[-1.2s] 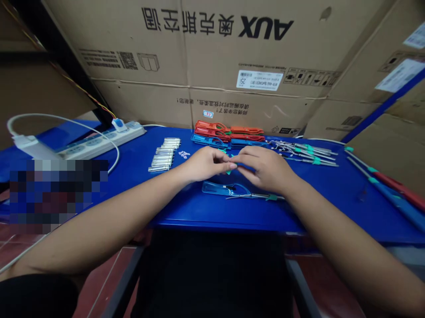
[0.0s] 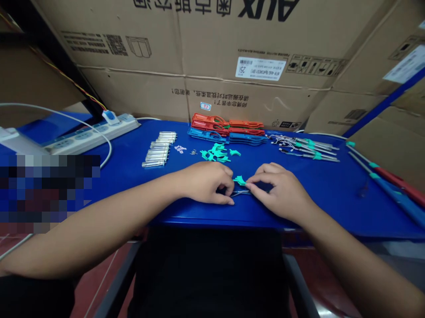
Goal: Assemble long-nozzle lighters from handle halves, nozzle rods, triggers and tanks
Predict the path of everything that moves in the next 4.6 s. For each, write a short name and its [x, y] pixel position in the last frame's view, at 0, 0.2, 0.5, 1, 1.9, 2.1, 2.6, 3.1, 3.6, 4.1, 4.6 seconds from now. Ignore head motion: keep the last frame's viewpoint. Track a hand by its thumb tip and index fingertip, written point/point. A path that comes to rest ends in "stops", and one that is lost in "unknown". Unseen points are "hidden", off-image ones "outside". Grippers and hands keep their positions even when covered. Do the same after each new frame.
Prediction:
blue lighter handle half: [238, 189] [237, 190] [239, 190] [230, 187] [225, 189] [225, 189] [228, 193] [228, 193] [227, 194] stops
metal nozzle rod with wire: [248, 193] [247, 193] [245, 192] [243, 192] [238, 194] [237, 194] [238, 197] [237, 195] [235, 196] [233, 198] hidden
green plastic trigger: [239, 180] [237, 185] [238, 186] [236, 185] [231, 188] [231, 188] [231, 190] [231, 190] [229, 191] [226, 192] [225, 192]
left hand: [231, 203]/[227, 198] [230, 201]/[229, 198] [232, 207]/[234, 208] [223, 189]/[229, 182] [223, 183]/[228, 181] [223, 183]/[227, 183] [221, 185]/[226, 185] [224, 198]/[226, 191] [222, 199]/[224, 193] [222, 198]/[226, 189] [223, 201]/[223, 188]
right hand: [249, 184]/[246, 186] [246, 188]/[244, 193] [246, 188]/[244, 193] [249, 188]/[246, 194] [242, 191]/[241, 195] [241, 193]/[240, 197] [242, 197]/[241, 199] [241, 195]/[240, 197] [238, 197]/[238, 201] [236, 196]/[233, 202] [231, 198]/[234, 200]

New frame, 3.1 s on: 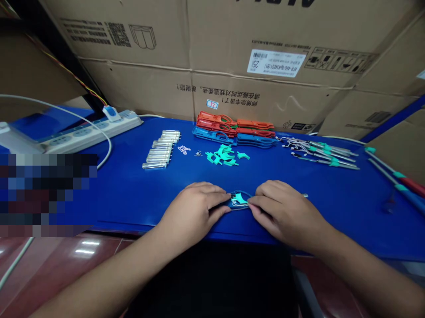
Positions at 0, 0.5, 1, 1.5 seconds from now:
right hand: [252, 206]/[250, 207] [248, 208]/[247, 211] [245, 207]/[242, 213] [239, 208]/[242, 209]

